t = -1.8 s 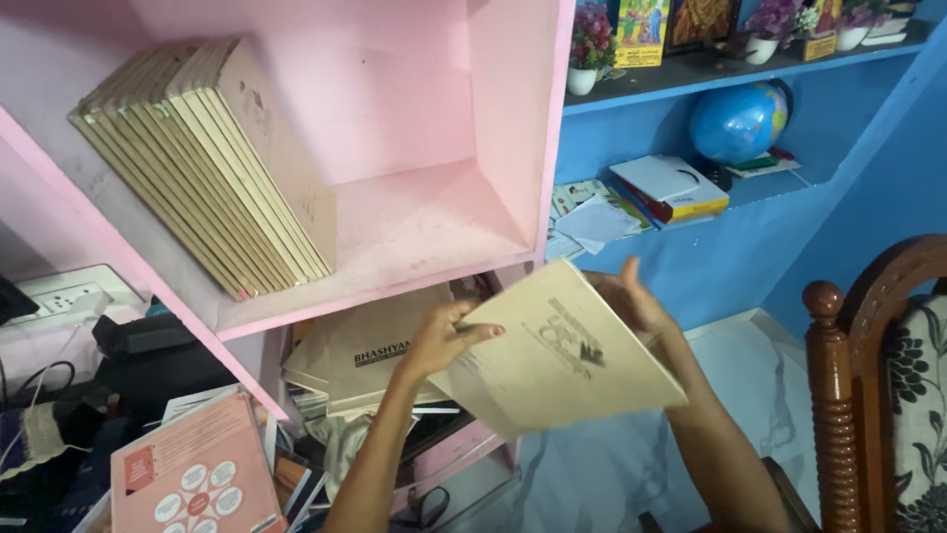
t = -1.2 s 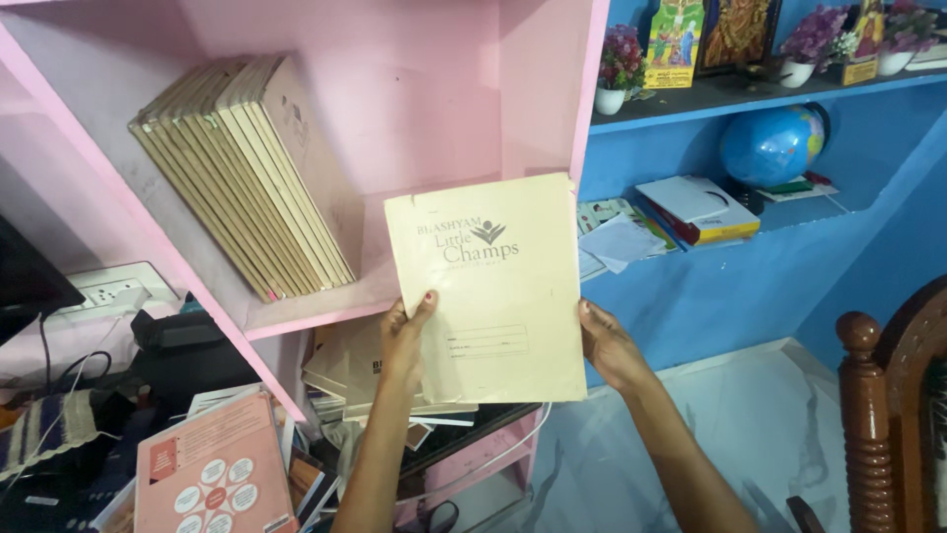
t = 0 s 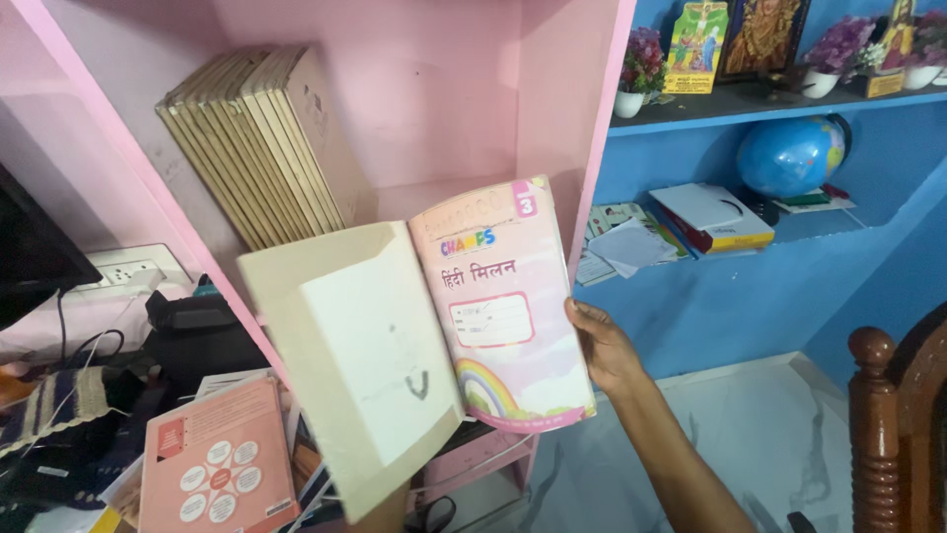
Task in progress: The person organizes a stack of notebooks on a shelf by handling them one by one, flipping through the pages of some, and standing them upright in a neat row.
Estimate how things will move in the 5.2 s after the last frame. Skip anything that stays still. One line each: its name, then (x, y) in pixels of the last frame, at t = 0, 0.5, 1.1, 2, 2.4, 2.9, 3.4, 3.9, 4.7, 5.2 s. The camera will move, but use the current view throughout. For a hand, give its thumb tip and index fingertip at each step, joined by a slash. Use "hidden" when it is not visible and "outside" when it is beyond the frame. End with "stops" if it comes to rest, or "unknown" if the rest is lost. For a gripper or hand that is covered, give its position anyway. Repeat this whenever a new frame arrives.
tan-covered Hindi workbook: (432, 329) (458, 348) (491, 319) (461, 196) (458, 189) (422, 165) (375, 161) (348, 163) (339, 164) (339, 165)
left hand: (377, 305)/(441, 298) (449, 321)/(492, 330) (456, 267)/(473, 282) (403, 200)/(388, 189) (414, 230)/(386, 215) (401, 244)/(380, 243) (390, 267)/(362, 244) (377, 260)/(356, 260) (370, 255)/(356, 265) (368, 257)/(357, 265)
right hand: (572, 305)/(554, 307) (533, 310)/(525, 317) (529, 322)/(522, 316) (503, 228)/(514, 207) (496, 240)/(515, 227) (468, 217)/(488, 199) (428, 196)/(434, 186) (393, 185)/(393, 181) (367, 161)/(365, 184) (366, 160)/(364, 185)

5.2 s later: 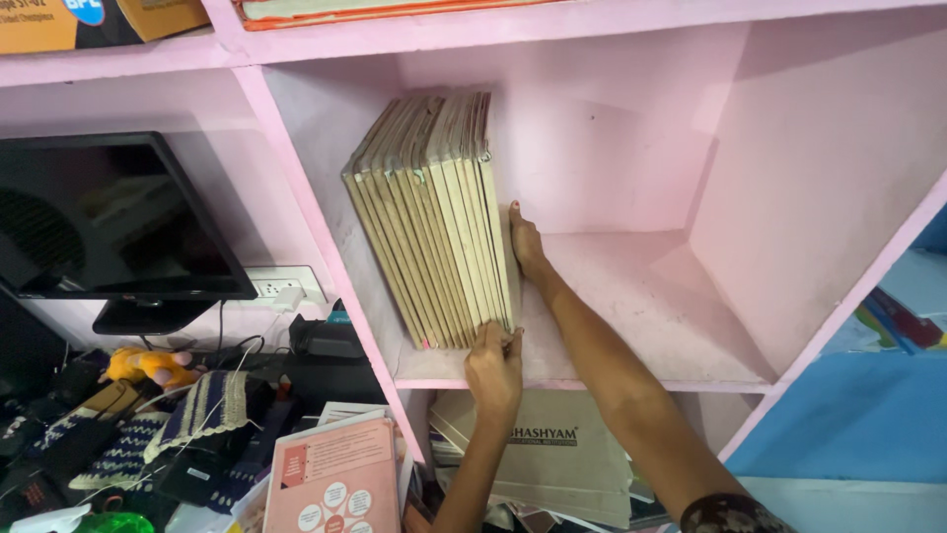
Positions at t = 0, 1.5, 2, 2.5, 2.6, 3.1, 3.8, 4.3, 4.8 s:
tan Little Champs notebook: (547, 440) (547, 440) (558, 427) (555, 436) (545, 442) (508, 452) (517, 482) (552, 519) (608, 528)
left hand: (519, 332)/(506, 341) (545, 440)/(519, 418) (534, 480)/(509, 459) (560, 529)/(504, 484) (547, 530)/(509, 486) (452, 508)/(447, 484) outside/(406, 510) outside (553, 504)/(559, 474)
right hand: (517, 202)/(506, 224) (646, 461)/(642, 439) (629, 485)/(628, 475) (620, 467)/(627, 472) (605, 479)/(617, 481) outside/(584, 505) outside outside outside

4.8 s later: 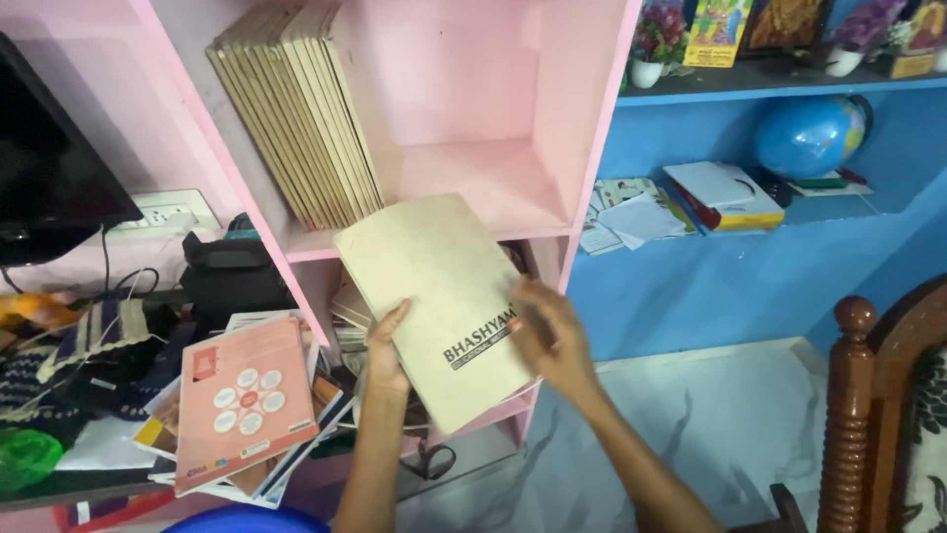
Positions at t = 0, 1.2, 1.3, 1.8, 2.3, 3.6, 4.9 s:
tan Little Champs notebook: (441, 308) (506, 260) (514, 258) (518, 230) (445, 134) (369, 110) (358, 115)
left hand: (404, 304)/(413, 291) (535, 281)/(514, 261) (552, 283)/(531, 264) (493, 299)/(451, 263) (410, 242)/(400, 243) (385, 205)/(367, 205) (371, 202)/(369, 200)
right hand: (513, 324)/(513, 292) (552, 356)/(554, 290) (563, 344)/(560, 302) (582, 271)/(574, 255) (496, 158)/(497, 147) (386, 121)/(385, 115) (378, 120)/(377, 128)

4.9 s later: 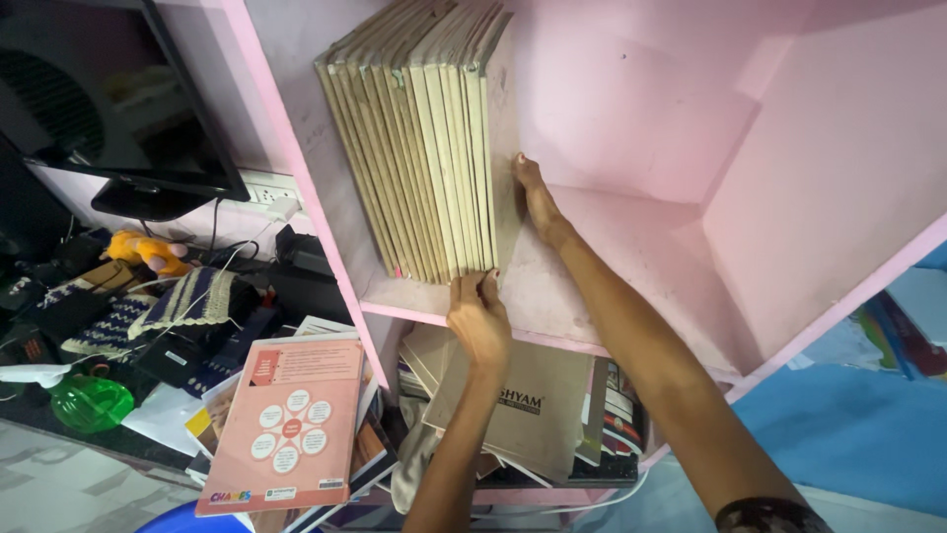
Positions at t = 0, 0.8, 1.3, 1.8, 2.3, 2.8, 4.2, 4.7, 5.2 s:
tan notebook with torn purple corner: (525, 403) (525, 403) (525, 403) (525, 403) (525, 403) (521, 394) (410, 420) (479, 428) (517, 438)
left hand: (489, 274)/(487, 273) (503, 273)/(486, 281) (501, 274)/(485, 281) (511, 311)/(504, 308) (572, 479)/(543, 419) (556, 489)/(532, 431) (336, 468)/(347, 441) (345, 465)/(347, 424) (409, 476)/(423, 445)
right hand: (522, 158)/(516, 159) (525, 157)/(516, 161) (537, 158)/(520, 162) (540, 256)/(549, 232) (603, 424)/(602, 415) (578, 444)/(572, 438) (447, 531)/(464, 487) (525, 515)/(540, 476) (594, 510)/(601, 473)

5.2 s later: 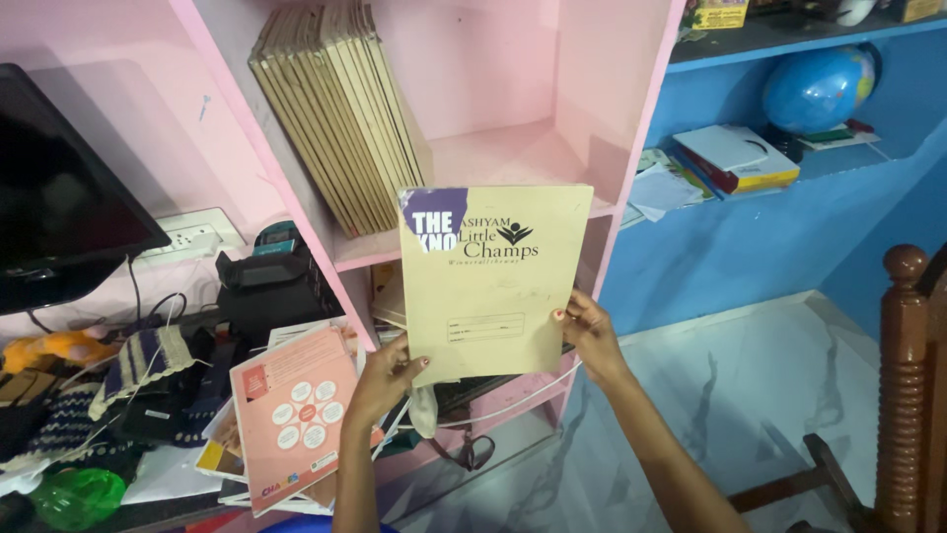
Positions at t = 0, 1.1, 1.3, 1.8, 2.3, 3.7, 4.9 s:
tan notebook with torn purple corner: (488, 281) (453, 180) (470, 127) (492, 85) (445, 83) (401, 100) (404, 97)
left hand: (425, 359)/(426, 338) (452, 303)/(444, 289) (465, 256)/(455, 240) (462, 195)/(459, 180) (438, 197)/(433, 181) (439, 205)/(428, 208) (441, 203)/(430, 209)
right hand: (556, 310)/(552, 291) (539, 293)/(547, 265) (526, 237)/(521, 218) (480, 145)/(477, 141) (442, 145)/(442, 136) (415, 121)/(410, 130) (418, 132)/(433, 127)

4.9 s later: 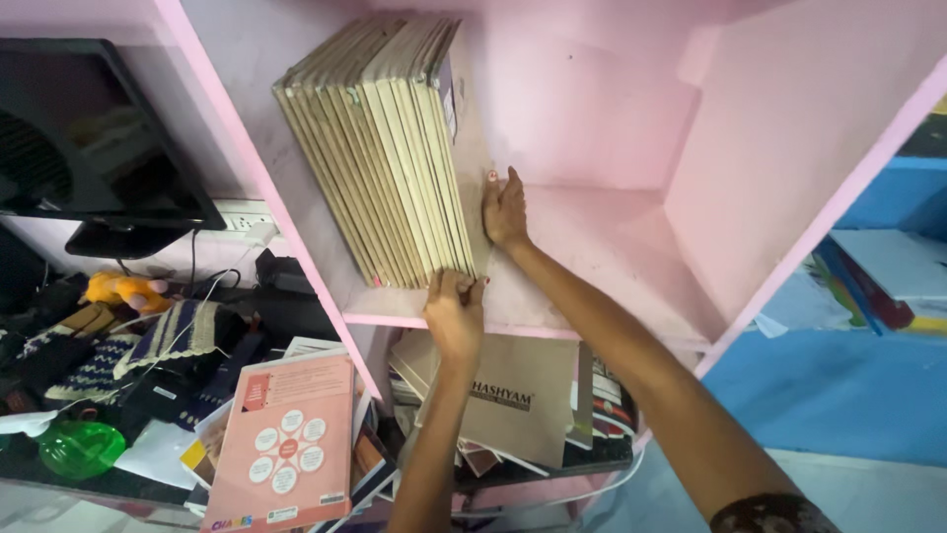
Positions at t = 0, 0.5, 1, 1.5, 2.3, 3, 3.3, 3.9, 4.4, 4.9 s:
tan notebook with torn purple corner: (468, 148) (458, 180) stops
tan Little Champs notebook: (511, 397) (511, 397) (511, 397) (497, 401) (563, 398) (527, 398) (532, 403) (650, 410) (631, 236) (480, 177)
left hand: (482, 278)/(466, 284) (473, 318)/(465, 318) (465, 419)/(463, 400) (410, 432)/(415, 424) (477, 472)/(447, 420) (457, 449)/(442, 384) (500, 481)/(475, 431) (552, 465)/(471, 378) (524, 373)/(509, 323) (469, 311)/(466, 295)
right hand: (492, 176)/(514, 169) (515, 301)/(518, 281) (494, 472)/(497, 429) (536, 491)/(511, 455) outside/(623, 516) (651, 515)/(674, 478) outside/(573, 495) (682, 532)/(692, 495) (626, 368)/(633, 349) (490, 271)/(502, 240)

